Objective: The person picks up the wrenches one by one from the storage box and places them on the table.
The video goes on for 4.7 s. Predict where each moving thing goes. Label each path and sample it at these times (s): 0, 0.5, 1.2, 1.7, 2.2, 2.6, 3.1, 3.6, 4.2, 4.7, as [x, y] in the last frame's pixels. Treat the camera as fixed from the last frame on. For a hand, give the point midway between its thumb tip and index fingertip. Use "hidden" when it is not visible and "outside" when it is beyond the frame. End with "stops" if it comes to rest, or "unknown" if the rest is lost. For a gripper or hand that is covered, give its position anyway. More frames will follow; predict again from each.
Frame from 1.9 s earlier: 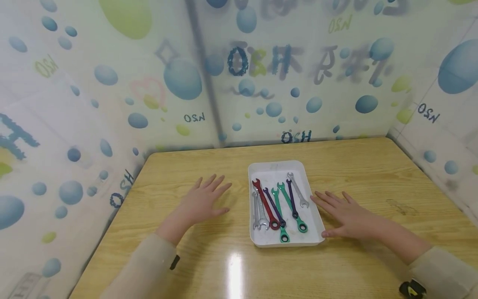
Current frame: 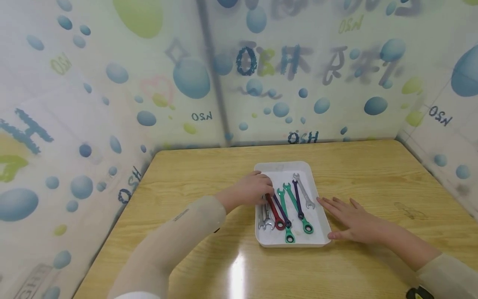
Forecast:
red ratchet wrench: [272, 204] [272, 204] [271, 205] [272, 204] [271, 204] [270, 204] [267, 201] [255, 193] [234, 198] [235, 204]
left hand: [265, 201] [266, 200] [267, 199] [266, 200] [265, 200] [265, 201] [261, 196] [249, 190] [229, 196] [229, 201]

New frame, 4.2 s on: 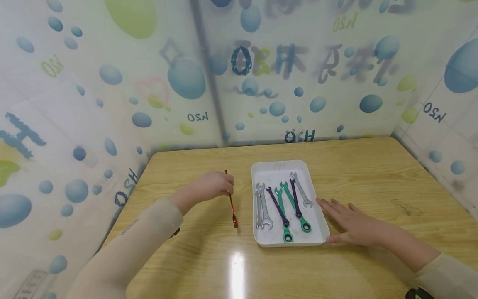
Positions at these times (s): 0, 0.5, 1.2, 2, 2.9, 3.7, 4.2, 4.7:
left hand: [226, 197] [226, 201] [229, 201] [230, 203] [235, 193] [267, 206] [272, 208] [274, 208]

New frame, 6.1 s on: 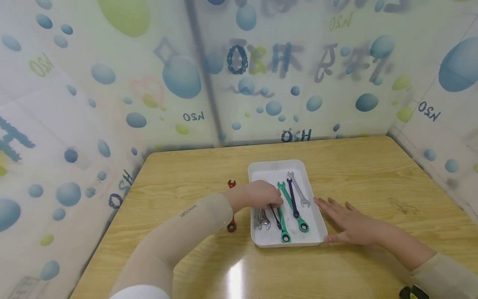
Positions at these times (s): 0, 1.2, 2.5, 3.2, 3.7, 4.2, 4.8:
purple ratchet wrench: [273, 210] [259, 202] [221, 205] stops
left hand: [268, 209] [255, 200] [216, 204] [217, 209] stops

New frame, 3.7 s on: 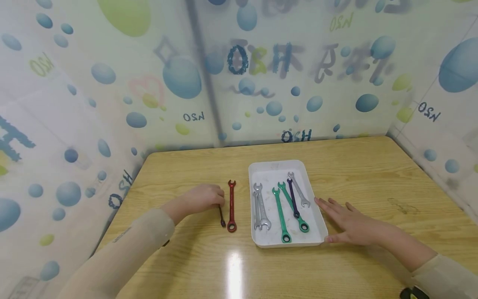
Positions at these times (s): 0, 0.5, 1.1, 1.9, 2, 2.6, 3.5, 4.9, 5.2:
left hand: [216, 207] [216, 209] [219, 209] [225, 200] [229, 199] [252, 200] [272, 207] [278, 211] [278, 211]

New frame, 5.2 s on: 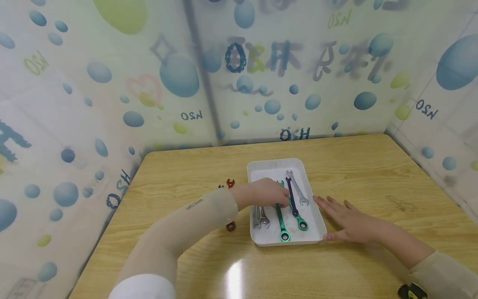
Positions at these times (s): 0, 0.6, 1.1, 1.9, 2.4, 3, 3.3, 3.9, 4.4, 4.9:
green ratchet wrench: [280, 213] [278, 214] [277, 213] [263, 201] [246, 201] [221, 206] [212, 208] stops
left hand: [276, 209] [272, 210] [271, 206] [256, 194] [238, 195] [214, 200] [206, 204] [204, 204] [208, 201] [207, 201]

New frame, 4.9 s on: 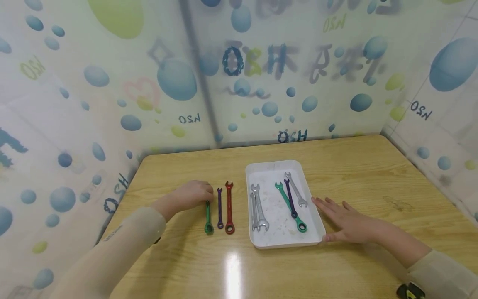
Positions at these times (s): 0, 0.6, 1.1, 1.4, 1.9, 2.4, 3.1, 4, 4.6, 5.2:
left hand: [206, 203] [207, 205] [207, 203] [205, 203] [212, 199] [233, 192] [264, 195] [281, 203] stops

